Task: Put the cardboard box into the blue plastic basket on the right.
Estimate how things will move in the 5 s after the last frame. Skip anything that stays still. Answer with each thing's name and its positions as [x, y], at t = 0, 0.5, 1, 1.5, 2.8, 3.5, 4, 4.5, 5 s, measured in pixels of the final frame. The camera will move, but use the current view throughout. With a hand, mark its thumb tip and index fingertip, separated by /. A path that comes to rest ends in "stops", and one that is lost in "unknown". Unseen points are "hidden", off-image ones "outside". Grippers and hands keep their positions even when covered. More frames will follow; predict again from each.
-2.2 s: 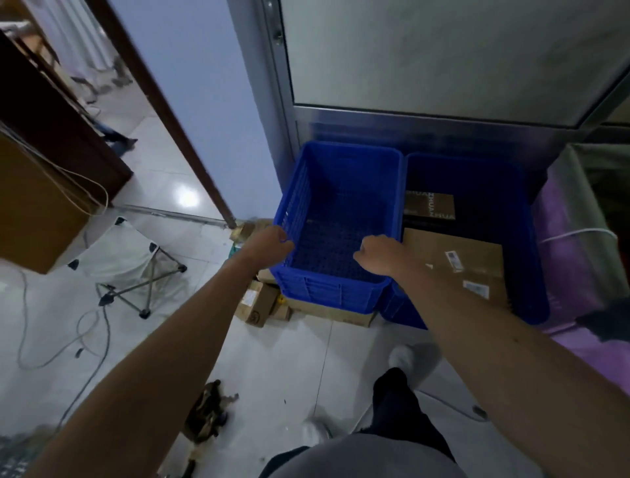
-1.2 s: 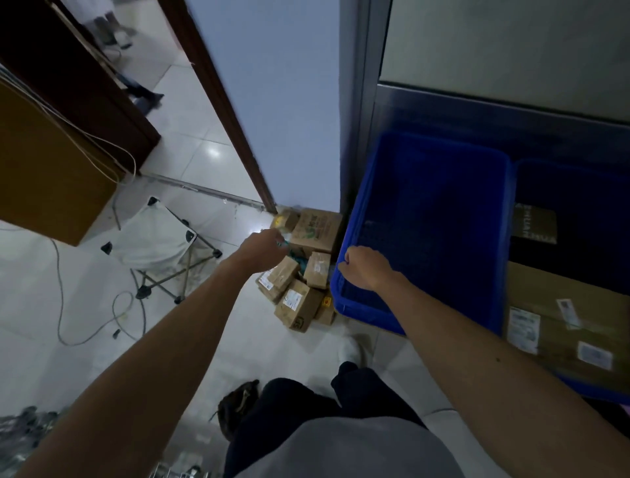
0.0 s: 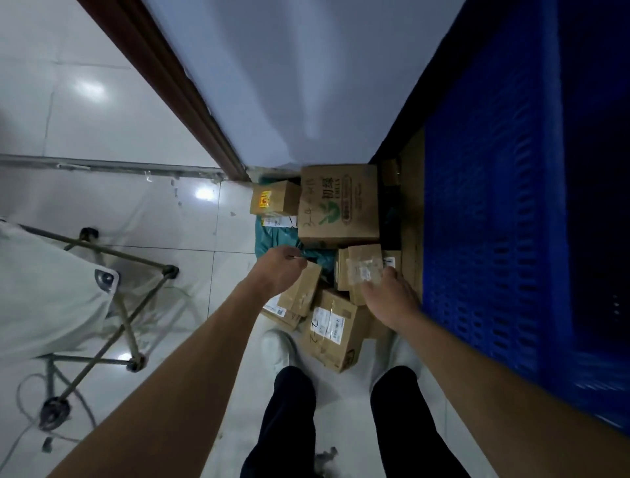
left hand: [302, 262]/[302, 255] [307, 235]/[302, 230] [317, 233]/[314, 222] [310, 230]/[311, 217] unknown
right hand: [365, 277]/[381, 271] [361, 223]/[386, 211] [378, 232]/[388, 207] [383, 236]/[394, 205] unknown

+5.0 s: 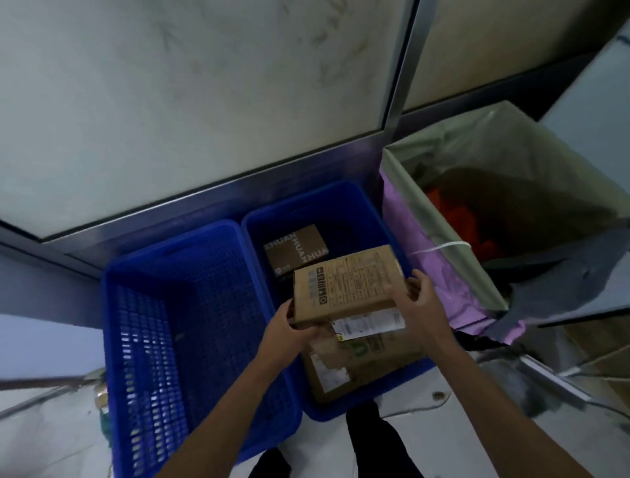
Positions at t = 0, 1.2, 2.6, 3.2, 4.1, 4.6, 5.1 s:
cardboard box with green logo: [354, 304] [363, 339] [315, 240] [316, 274] [309, 277] stops
left hand: [328, 327]/[308, 299] [333, 335]/[320, 337] [292, 266]/[278, 259] [309, 282]/[284, 281] [308, 291]/[294, 284] [312, 285]/[300, 282] [303, 296]/[298, 307]
right hand: [388, 285]/[409, 269] [388, 302]/[408, 281] [362, 224]/[365, 233] [336, 246]/[335, 259] [332, 261]/[342, 260] [335, 264]/[347, 278] [340, 292]/[357, 299]

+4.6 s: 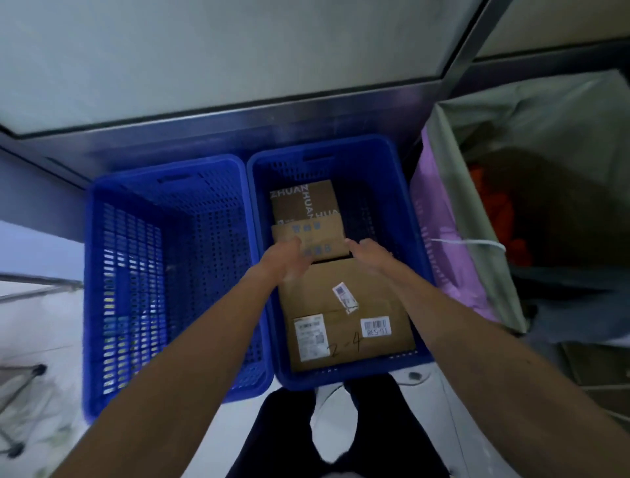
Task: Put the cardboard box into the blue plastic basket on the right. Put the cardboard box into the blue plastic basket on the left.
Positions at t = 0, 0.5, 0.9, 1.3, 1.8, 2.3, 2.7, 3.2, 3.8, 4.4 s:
cardboard box with white label marked 2-2: hidden hidden hidden hidden [149, 385] [149, 385] [149, 385] [149, 385] [147, 385] [141, 399]
left hand: [309, 254]/[297, 247] [291, 272]/[284, 283] [301, 298]/[304, 296] [237, 350]/[240, 346] [46, 443]/[62, 440] outside outside/[3, 453] [86, 423]/[96, 415] [131, 398]/[131, 386] [118, 409]/[121, 401]
right hand: [341, 235]/[351, 253] [337, 274]/[355, 287] [356, 292]/[361, 293] [302, 342]/[307, 328] [161, 428]/[177, 446] outside outside [106, 427]/[118, 428] [145, 388]/[173, 372] [132, 392]/[167, 378]

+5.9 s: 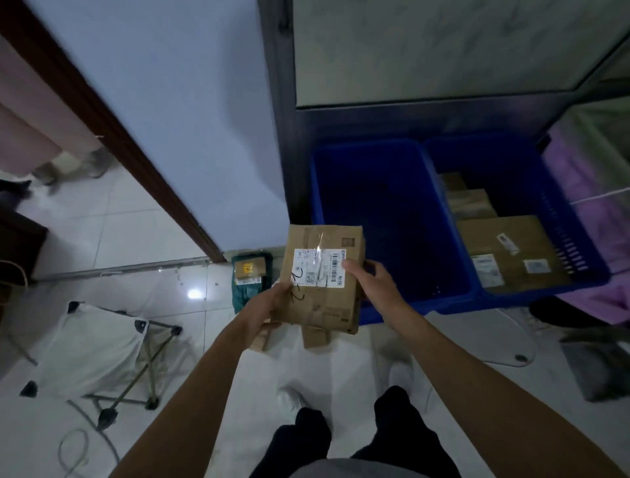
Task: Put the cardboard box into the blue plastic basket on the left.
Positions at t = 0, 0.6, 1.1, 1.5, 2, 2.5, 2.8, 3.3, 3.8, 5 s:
cardboard box with white label marked 2-2: [321, 276] [461, 258] [465, 233] [450, 208] [425, 216] [397, 256] [373, 274] [354, 282] stops
left hand: [292, 283]/[286, 291] [446, 259]/[431, 270] [452, 234]/[440, 246] [438, 206]/[424, 224] [416, 213]/[394, 227] [389, 251]/[371, 260] [369, 268]/[351, 279] [355, 289]/[331, 297] [369, 294]/[345, 277] [395, 260]/[378, 255]
right hand: [342, 263]/[358, 262] [498, 244]/[476, 252] [499, 247]/[484, 250] [485, 220]/[475, 215] [447, 209]/[447, 202] [409, 257]/[409, 258] [385, 274]/[386, 274] [367, 284]/[368, 282] [366, 285]/[369, 287] [431, 246]/[435, 257]

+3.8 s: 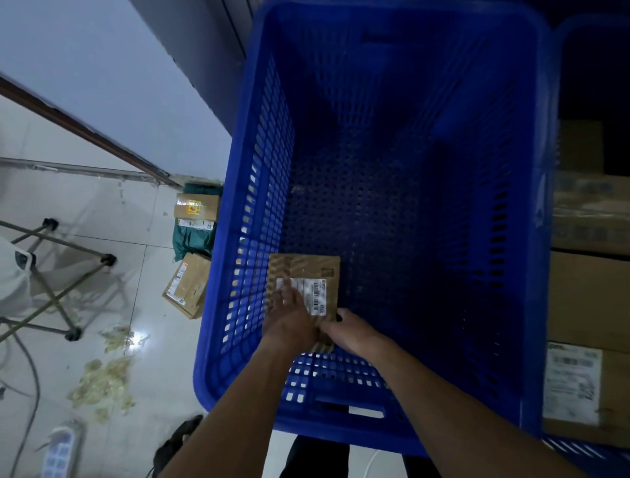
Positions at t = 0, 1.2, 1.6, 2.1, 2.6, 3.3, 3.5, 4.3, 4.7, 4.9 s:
small taped cardboard box: hidden hidden hidden hidden hidden [229, 276] [229, 276] [184, 283] [77, 296] [66, 337]
left hand: [320, 328]/[293, 283] [321, 383]/[300, 327] [312, 448]/[298, 402] outside [35, 371]/[63, 360] [185, 295]/[194, 290] [206, 289]/[211, 280] [155, 309]/[168, 297] [15, 335]/[35, 316] outside
right hand: [313, 318]/[331, 309] [442, 389]/[451, 388] outside outside [22, 427]/[63, 416] [215, 300]/[233, 302] [231, 290]/[257, 287] [179, 295]/[193, 289] [57, 333]/[124, 297] [57, 401]/[132, 324]

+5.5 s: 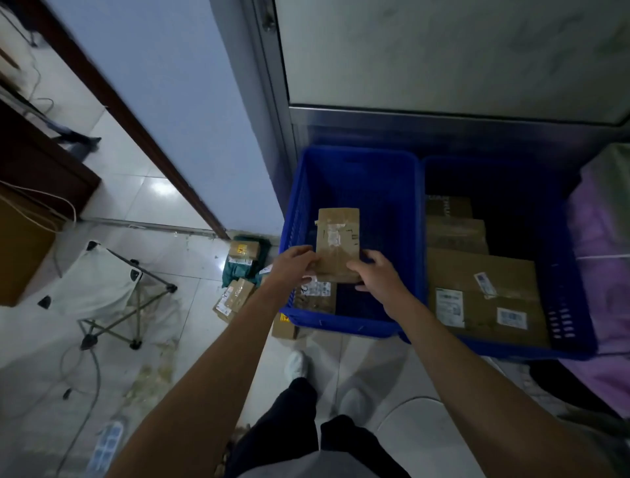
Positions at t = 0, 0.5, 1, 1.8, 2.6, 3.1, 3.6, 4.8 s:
small taped cardboard box: [338, 244] [356, 223] [362, 229] [377, 244] [331, 238] [320, 255] [324, 261] [320, 254]
left hand: [316, 255]/[315, 250] [335, 206]/[316, 210] [347, 217]/[349, 227] [374, 248]/[361, 255] [332, 245]/[324, 247] [324, 258]/[324, 251] [324, 259]/[319, 244] [324, 247]/[325, 248]
right hand: [349, 261]/[359, 251] [364, 246]/[382, 219] [385, 242]/[378, 219] [389, 236]/[395, 232] [333, 240]/[344, 234] [321, 254]/[319, 250] [335, 257]/[332, 253] [338, 247]/[342, 248]

